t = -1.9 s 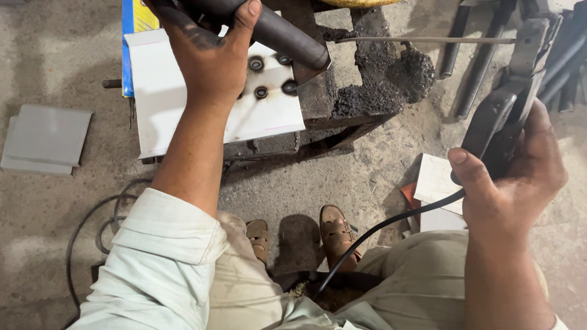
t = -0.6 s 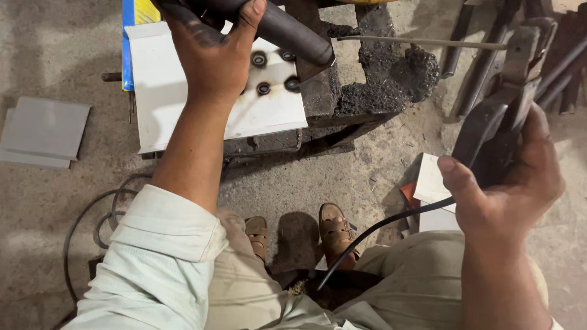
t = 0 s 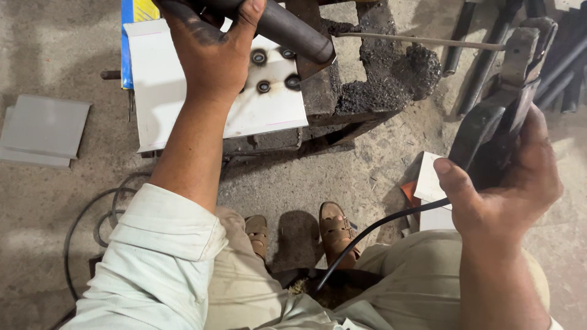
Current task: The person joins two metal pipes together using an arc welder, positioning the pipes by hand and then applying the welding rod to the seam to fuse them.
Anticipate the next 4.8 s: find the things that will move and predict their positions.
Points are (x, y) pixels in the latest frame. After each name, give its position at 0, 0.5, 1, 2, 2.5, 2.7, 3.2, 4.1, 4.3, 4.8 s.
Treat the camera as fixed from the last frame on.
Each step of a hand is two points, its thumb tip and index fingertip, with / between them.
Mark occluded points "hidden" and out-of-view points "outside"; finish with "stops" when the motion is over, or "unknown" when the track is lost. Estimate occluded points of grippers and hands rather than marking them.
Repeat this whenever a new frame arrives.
dark metal pipe: (278, 24) (283, 27) (285, 27) (290, 27) (287, 26) (288, 26) stops
black electrode holder with cable: (498, 115) (492, 118) (527, 111) (515, 110) (512, 109) (511, 109) (510, 111) (493, 116) (494, 114) (485, 117)
thin welding rod: (422, 39) (415, 44) (454, 28) (438, 34) (437, 33) (437, 34) (438, 34) (416, 39) (416, 42) (410, 44)
right hand: (438, 156)/(497, 107) (436, 154)/(479, 121) (468, 148)/(503, 110) (450, 151)/(510, 100) (449, 146)/(508, 100) (449, 147)/(509, 98) (454, 146)/(510, 99) (442, 157)/(513, 97) (435, 158)/(500, 107) (428, 156)/(496, 102)

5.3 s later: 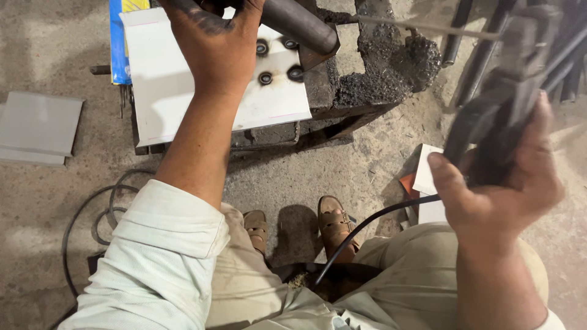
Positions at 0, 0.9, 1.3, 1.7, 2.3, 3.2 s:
black electrode holder with cable: (500, 105) (482, 108) (496, 105) (509, 110) (500, 102) (480, 104)
thin welding rod: (427, 27) (405, 35) (418, 28) hidden hidden (399, 34)
right hand: (441, 153)/(500, 98) (430, 155)/(494, 99) (435, 155)/(513, 95) (449, 129)/(555, 88) (449, 134)/(533, 88) (424, 156)/(508, 91)

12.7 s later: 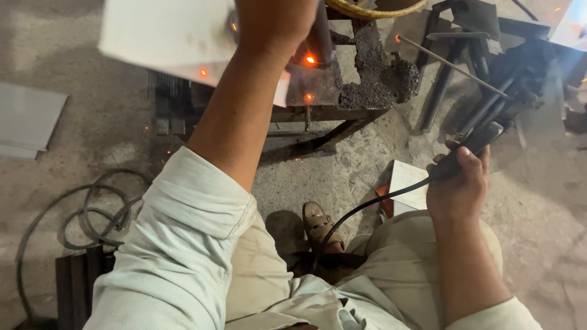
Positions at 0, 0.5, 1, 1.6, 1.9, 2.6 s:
dark metal pipe: hidden (314, 13) (308, 28) (300, 47) (293, 45) (285, 45)
white metal plate with weld marks: hidden (234, 19) (299, 28) (379, 39) (375, 41) (370, 44)
black electrode holder with cable: (479, 138) (468, 129) (422, 108) (411, 126) (409, 125) (407, 129)
thin welding rod: (454, 67) (427, 71) (364, 58) (366, 75) (363, 75) (362, 79)
right hand: (464, 155)/(472, 131) (445, 155)/(468, 120) (389, 145)/(447, 98) (377, 157)/(424, 111) (379, 158)/(426, 112) (375, 162)/(424, 114)

